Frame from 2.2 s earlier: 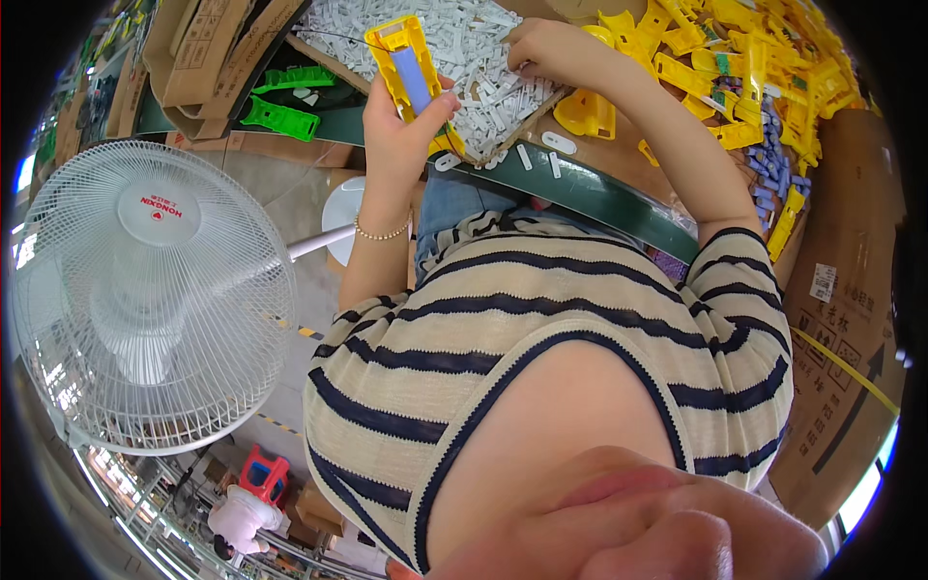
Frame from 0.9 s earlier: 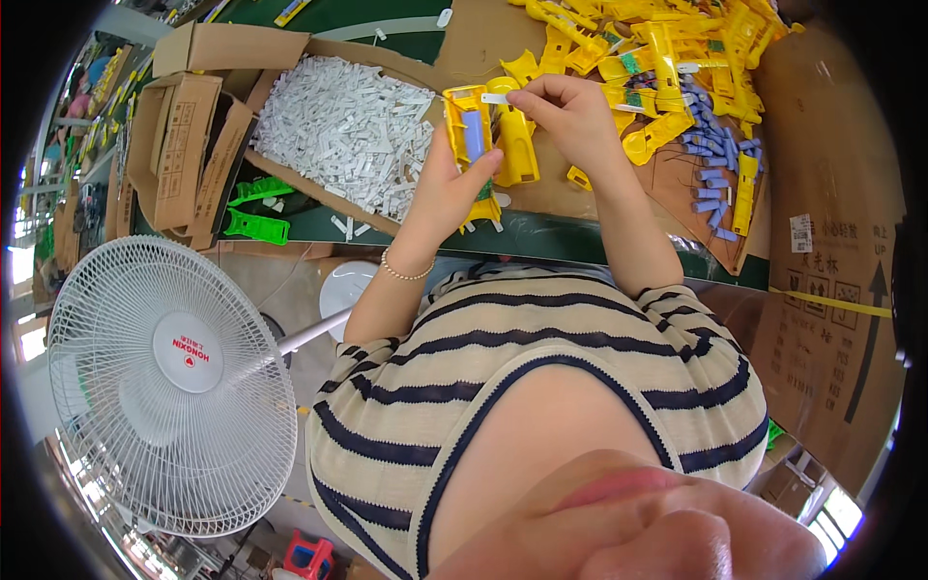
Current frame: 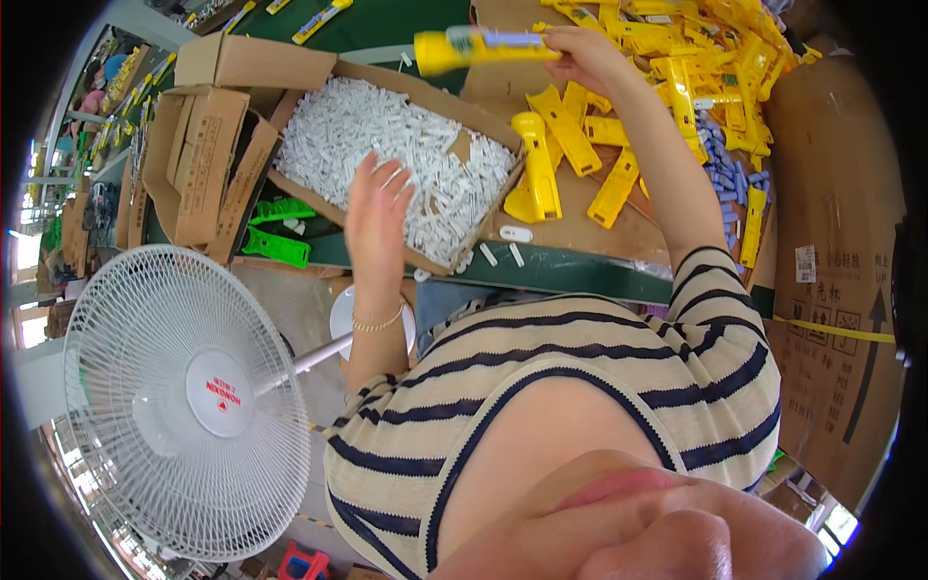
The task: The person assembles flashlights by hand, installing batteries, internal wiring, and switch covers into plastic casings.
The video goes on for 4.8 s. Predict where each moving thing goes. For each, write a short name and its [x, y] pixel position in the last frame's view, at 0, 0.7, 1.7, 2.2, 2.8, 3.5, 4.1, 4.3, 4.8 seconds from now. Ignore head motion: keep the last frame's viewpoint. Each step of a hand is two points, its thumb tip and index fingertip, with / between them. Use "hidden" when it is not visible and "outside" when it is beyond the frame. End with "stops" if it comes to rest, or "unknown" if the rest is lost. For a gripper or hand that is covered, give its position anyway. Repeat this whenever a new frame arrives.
yellow flashlight casing: [486, 49] [416, 10] stops
yellow flashlight casing: hidden [551, 32] [482, 123] [451, 103] [542, 177] [550, 202] [550, 220] [550, 201] [536, 172]
white wired light strip: hidden hidden hidden [579, 212] [579, 171] [564, 136] [572, 169] hidden hidden
left hand: [386, 189]/[386, 156] [393, 221]/[383, 183] [514, 163]/[528, 101] [466, 133]/[459, 86] [538, 197]/[552, 156] [555, 202]/[552, 153] [559, 193]/[564, 166] [561, 197]/[558, 152] [546, 197]/[534, 151]
right hand: [538, 41]/[528, 42] [553, 49]/[558, 40] [578, 178]/[555, 111] [561, 224]/[541, 186] [601, 184]/[582, 216] [575, 183]/[570, 142] [583, 190]/[566, 147] [568, 180]/[563, 138] [556, 201]/[559, 192]

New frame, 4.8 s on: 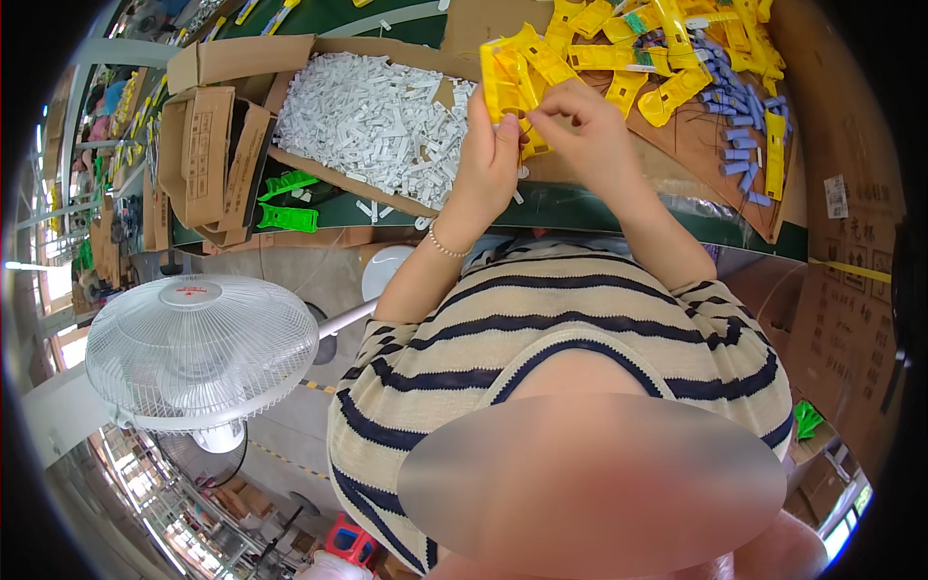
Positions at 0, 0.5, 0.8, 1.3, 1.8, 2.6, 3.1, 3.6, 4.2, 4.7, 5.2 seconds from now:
yellow flashlight casing: [508, 99] [504, 103] [509, 109] [515, 110] [517, 112] [524, 115] [523, 112] [510, 105] [431, 193] [361, 215] [377, 178]
blue cylindrical battery: hidden hidden hidden hidden hidden [578, 116] [542, 119] [525, 114] [443, 180] [360, 204] [379, 167]
left hand: [521, 121]/[504, 80] [517, 123]/[510, 92] [517, 134]/[512, 102] [519, 135]/[518, 103] [524, 136]/[521, 105] [540, 142]/[532, 105] [541, 149]/[523, 95] [530, 139]/[504, 90] [394, 206]/[453, 161] [338, 227]/[365, 190] [369, 181]/[382, 154]
right hand: [533, 125]/[537, 116] [614, 87]/[617, 73] [716, 61]/[716, 52] [734, 86]/[733, 73] [729, 77]/[724, 62] [613, 103]/[593, 94] [543, 121]/[543, 92] [522, 117]/[524, 87] [444, 107]/[431, 89] [421, 126]/[407, 111] [465, 94]/[416, 73]

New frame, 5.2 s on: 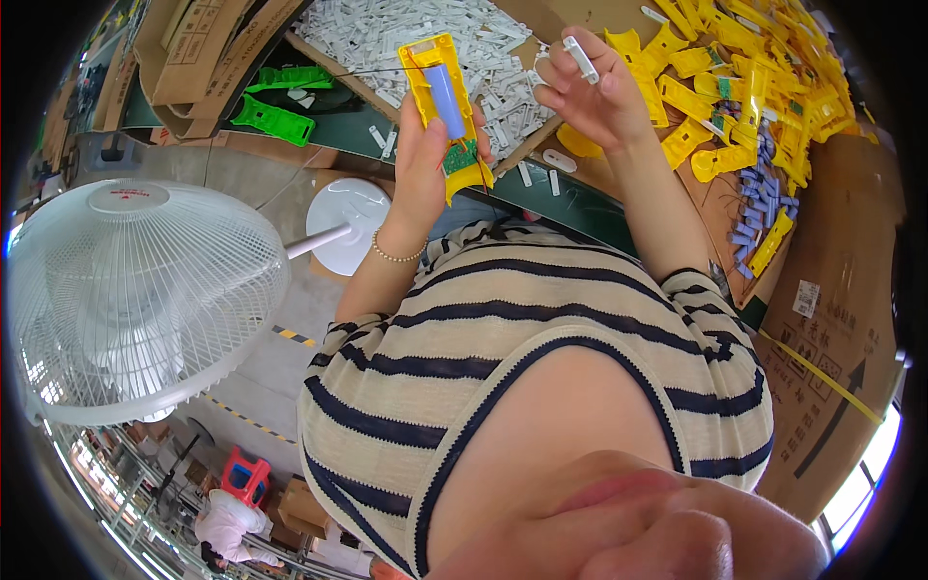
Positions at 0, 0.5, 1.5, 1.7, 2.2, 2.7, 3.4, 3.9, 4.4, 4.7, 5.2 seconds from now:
yellow flashlight casing: [447, 116] [528, 110] [622, 150] [627, 156] [632, 187] [631, 39] outside outside stops
blue cylindrical battery: [444, 101] [505, 91] [583, 119] [585, 124] [597, 155] [583, 51] hidden hidden hidden hidden hidden
small white switch cover: [580, 59] [589, 80] [594, 82] [601, 88] [621, 110] [592, 101] hidden hidden hidden hidden hidden
yellow flashlight casing: [605, 125] [605, 125] [605, 125] [605, 125] [605, 125] [605, 125] [605, 125] [605, 125] [605, 125] [671, 122] [715, 214]
left hand: [430, 114]/[448, 88] [512, 118]/[504, 81] [586, 149]/[578, 105] [585, 152]/[581, 110] [589, 153]/[599, 132] [594, 54]/[591, 39] outside [621, 41]/[645, 42] [619, 70]/[644, 77] [602, 75]/[617, 74] [686, 152]/[655, 146]
right hand: [607, 85]/[563, 30] [599, 92]/[598, 59] [616, 91]/[609, 85] [619, 98]/[613, 95] [629, 113]/[621, 92] [607, 115]/[612, 95] [743, 185]/[743, 178] [718, 164]/[717, 154] [734, 200]/[733, 191] [718, 194]/[717, 183] [715, 191]/[721, 163]

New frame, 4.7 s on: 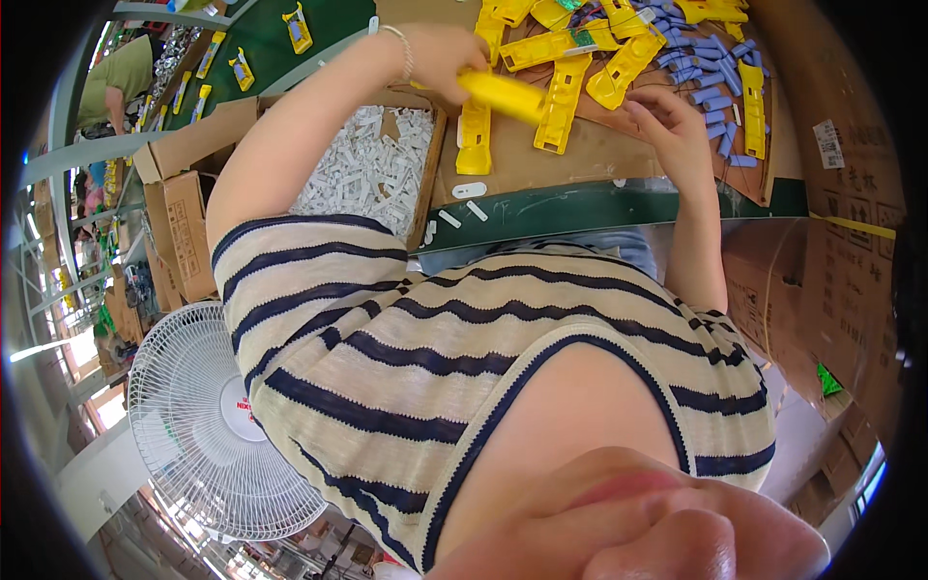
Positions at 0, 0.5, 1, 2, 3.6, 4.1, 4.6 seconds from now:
yellow flashlight casing: [502, 94] [556, 160] hidden hidden hidden hidden hidden
yellow flashlight casing: [474, 138] [474, 138] [463, 130] [477, 48] hidden hidden hidden
yellow casing with circuit board: hidden hidden hidden outside [483, 136] stops
left hand: [452, 93]/[470, 77] [544, 104]/[530, 116] [489, 92]/[483, 47] [549, 12]/outside [451, 98]/[477, 69] [460, 102]/[490, 70] [463, 105]/[490, 72]
right hand: [631, 107]/[627, 96] [597, 116]/[592, 80] outside unknown

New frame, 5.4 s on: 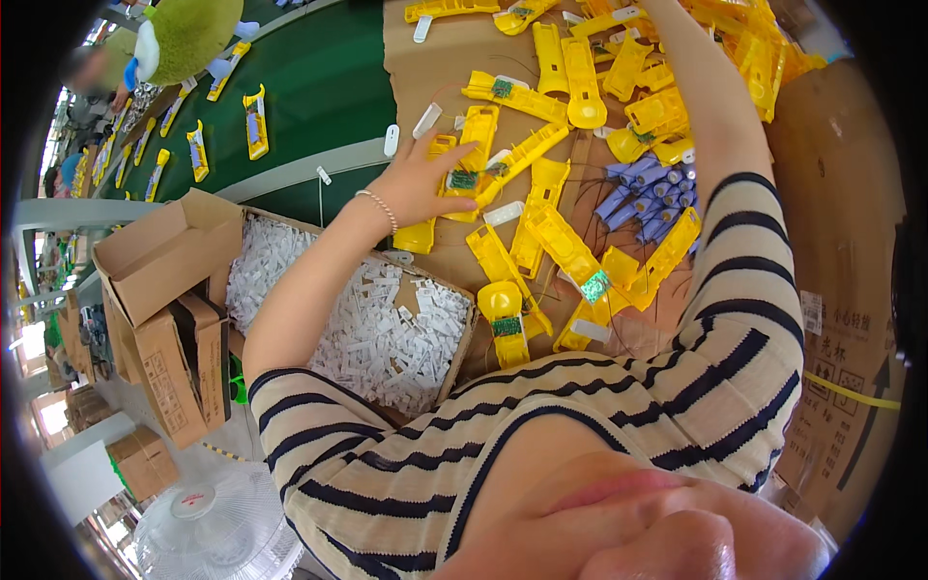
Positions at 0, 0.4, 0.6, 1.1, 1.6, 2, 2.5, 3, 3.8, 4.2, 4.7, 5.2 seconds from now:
yellow flashlight casing: [570, 255] [570, 255] [570, 255] [570, 255] [565, 275] [569, 450] [458, 481] [496, 453] [542, 476] [528, 447] [530, 418] [531, 430]
white wired light strip: hidden hidden hidden hidden hidden hidden [531, 412] [627, 442] [596, 350] [573, 363] [556, 371] [551, 358]
left hand: [462, 203]/[473, 146] [457, 191]/[471, 145] [468, 189]/[487, 143] [434, 203]/[465, 148] [452, 326]/[486, 270] [572, 421]/[584, 354] [407, 488]/[402, 420] [477, 401]/[504, 370] [556, 425]/[565, 386] [545, 405]/[548, 357] [538, 387]/[523, 340] [547, 389]/[544, 347]
right hand: outside [484, 30]/outside [503, 51]/[489, 8] [623, 105]/[586, 63] [577, 278]/[590, 240] [543, 384]/[587, 322] [525, 422]/[505, 415] [606, 444]/[619, 436] [592, 358]/[596, 335] [574, 372]/[570, 334] [559, 372]/[564, 353] [560, 362]/[565, 341]

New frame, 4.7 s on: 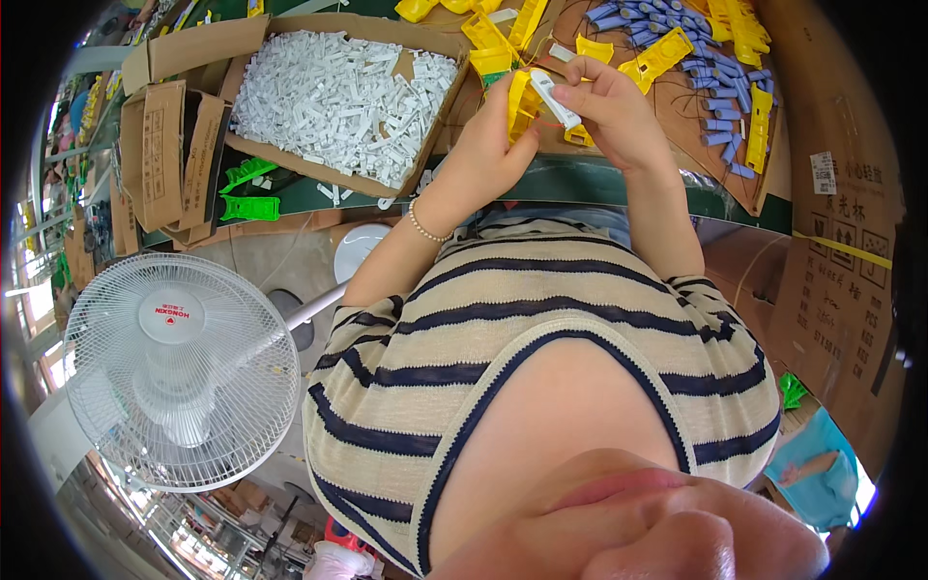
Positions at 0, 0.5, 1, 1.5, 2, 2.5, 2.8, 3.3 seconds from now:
yellow flashlight casing: [522, 109] [522, 127] [533, 142] [514, 91] [536, 98] [518, 97] [517, 96] [503, 71]
white wired light strip: [554, 99] [549, 86] [524, 75] [473, 54] [477, 49] [502, 64] hidden hidden
left hand: [536, 131]/[521, 77] [545, 135]/[543, 89] [558, 148]/[557, 103] [532, 106]/[488, 38] [464, 66]/[463, 46] [500, 77]/[512, 44] [501, 73]/[501, 35] [504, 86]/[506, 47]
right hand: [556, 91]/[563, 85] [558, 84]/[564, 75] [549, 68]/[574, 51] [514, 137]/[529, 63] [548, 143]/[530, 84] [517, 138]/[511, 77] [518, 125]/[510, 75] [525, 99]/[540, 51]

